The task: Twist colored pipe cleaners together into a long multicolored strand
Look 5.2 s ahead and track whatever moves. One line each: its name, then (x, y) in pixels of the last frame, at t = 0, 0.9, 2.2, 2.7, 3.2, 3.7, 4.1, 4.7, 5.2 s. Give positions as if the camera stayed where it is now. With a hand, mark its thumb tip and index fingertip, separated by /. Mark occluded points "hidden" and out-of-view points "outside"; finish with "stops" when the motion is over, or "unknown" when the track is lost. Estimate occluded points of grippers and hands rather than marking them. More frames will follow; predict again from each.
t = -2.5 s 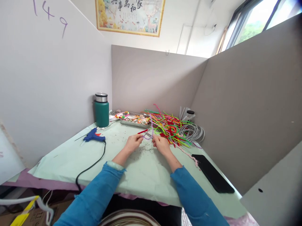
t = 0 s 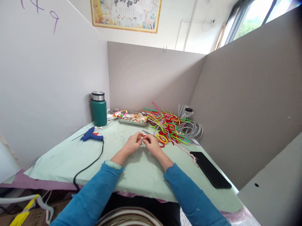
left hand: (142, 140)/(144, 136) (142, 137)/(142, 139) (143, 140)/(143, 140) (144, 140)/(144, 139) (143, 138)/(144, 137) (143, 140)/(145, 141) (144, 141)/(145, 143) (142, 137)/(141, 140) (141, 137)/(142, 137)
right hand: (144, 140)/(143, 140) (144, 140)/(143, 142) (146, 142)/(145, 142) (147, 143)/(142, 136) (147, 143)/(143, 133) (146, 139)/(144, 132) (145, 137)/(146, 139) stops

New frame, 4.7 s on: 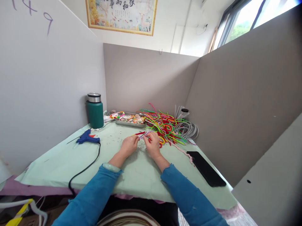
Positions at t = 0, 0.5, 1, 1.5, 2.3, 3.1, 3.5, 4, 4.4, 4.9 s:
right hand: (145, 137)/(145, 139) (144, 138)/(144, 140) (142, 139)/(143, 142) (142, 138)/(143, 142) (145, 137)/(145, 140) (142, 140)/(141, 141) (142, 139)/(142, 142) (143, 139)/(142, 141) (144, 137)/(142, 141) (143, 139)/(145, 147)

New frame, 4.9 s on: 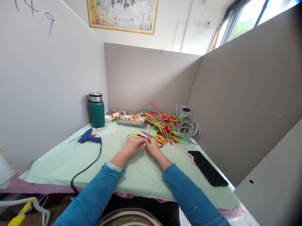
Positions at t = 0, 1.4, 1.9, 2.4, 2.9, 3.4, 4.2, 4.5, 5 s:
right hand: (144, 139)/(146, 146) (144, 139)/(142, 138) (144, 139)/(141, 140) (144, 139)/(144, 137) (144, 139)/(142, 140) (143, 140)/(142, 142) (144, 139)/(143, 142) (146, 140)/(144, 138) (145, 143)/(142, 138)

